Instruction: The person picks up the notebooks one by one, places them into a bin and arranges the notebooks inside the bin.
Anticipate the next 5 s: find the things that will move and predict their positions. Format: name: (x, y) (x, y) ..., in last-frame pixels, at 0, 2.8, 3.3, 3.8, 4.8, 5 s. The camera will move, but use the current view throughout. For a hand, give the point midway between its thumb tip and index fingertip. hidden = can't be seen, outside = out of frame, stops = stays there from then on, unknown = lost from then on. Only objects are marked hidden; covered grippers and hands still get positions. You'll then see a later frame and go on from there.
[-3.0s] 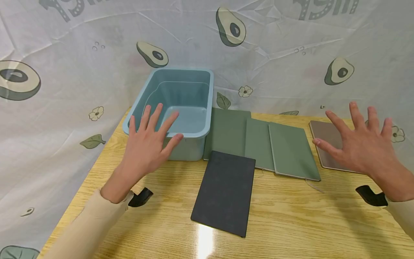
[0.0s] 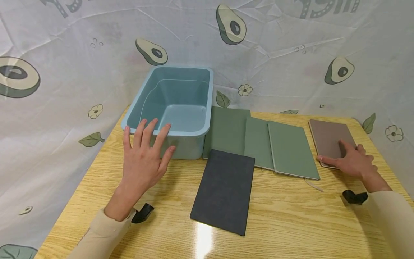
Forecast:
brown notebook: (332, 142) (364, 100) (367, 92) (356, 89) (300, 81) (288, 76)
right hand: (327, 147) (390, 116) (391, 105) (381, 100) (321, 87) (306, 83)

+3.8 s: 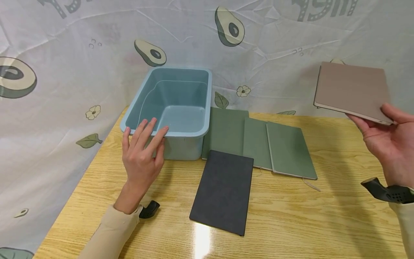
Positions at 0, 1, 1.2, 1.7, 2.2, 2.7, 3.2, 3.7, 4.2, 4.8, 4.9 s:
brown notebook: (353, 91) (299, 82) (287, 77) (251, 74) (218, 74) (200, 77) (185, 80) (181, 88) (179, 99) (176, 105) (175, 106)
right hand: (376, 102) (318, 88) (304, 85) (267, 80) (234, 77) (213, 78) (195, 80) (192, 85) (187, 93) (181, 99) (179, 101)

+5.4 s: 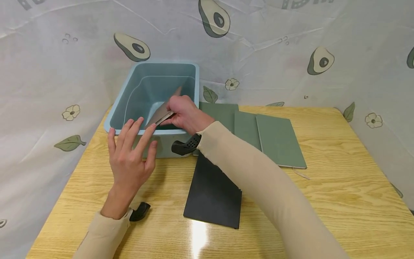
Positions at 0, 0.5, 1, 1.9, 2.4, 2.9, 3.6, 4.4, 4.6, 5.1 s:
green notebook with ribbon: (280, 140) (280, 140) (280, 140) (280, 140) (280, 140) (280, 140) (280, 140) (280, 140) (280, 140) (287, 135)
right hand: (167, 104) (158, 105) (154, 92) (183, 95) (223, 101) (265, 97) (288, 96) (271, 131) (270, 134) (269, 137)

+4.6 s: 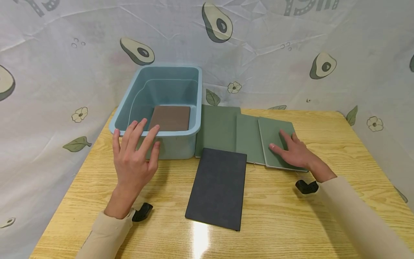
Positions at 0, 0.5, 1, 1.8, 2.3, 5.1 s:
green notebook with ribbon: (281, 142) (281, 143) (279, 144) (279, 144) (277, 141) (271, 85)
right hand: (271, 138) (271, 141) (271, 141) (290, 136) (287, 138) (296, 84)

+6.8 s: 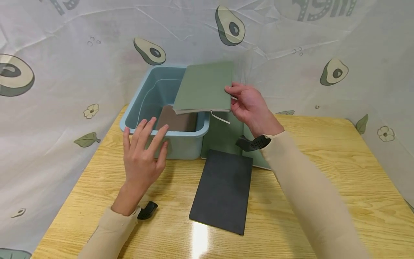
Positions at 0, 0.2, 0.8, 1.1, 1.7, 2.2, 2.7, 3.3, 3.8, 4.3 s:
green notebook with ribbon: (204, 87) (193, 90) (176, 92) (174, 93) (183, 103) (190, 115) (188, 116) (184, 117) stops
right hand: (226, 85) (213, 86) (189, 87) (186, 87) (189, 97) (183, 99) (181, 108) (176, 84) (188, 85) (210, 98)

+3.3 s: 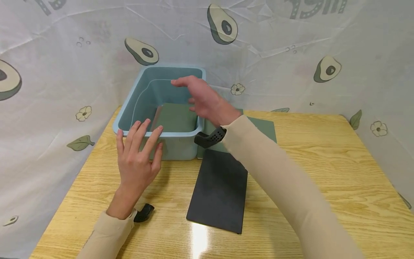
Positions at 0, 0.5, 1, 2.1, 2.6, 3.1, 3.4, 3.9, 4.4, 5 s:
green notebook: (265, 129) (265, 129) (265, 129) (265, 129) (265, 129) (265, 129) (265, 129) (257, 141) (257, 142) (251, 140)
right hand: (169, 85) (181, 85) (203, 98) (268, 96) (264, 110) (250, 140) (249, 142) (249, 142) (254, 136) (270, 129)

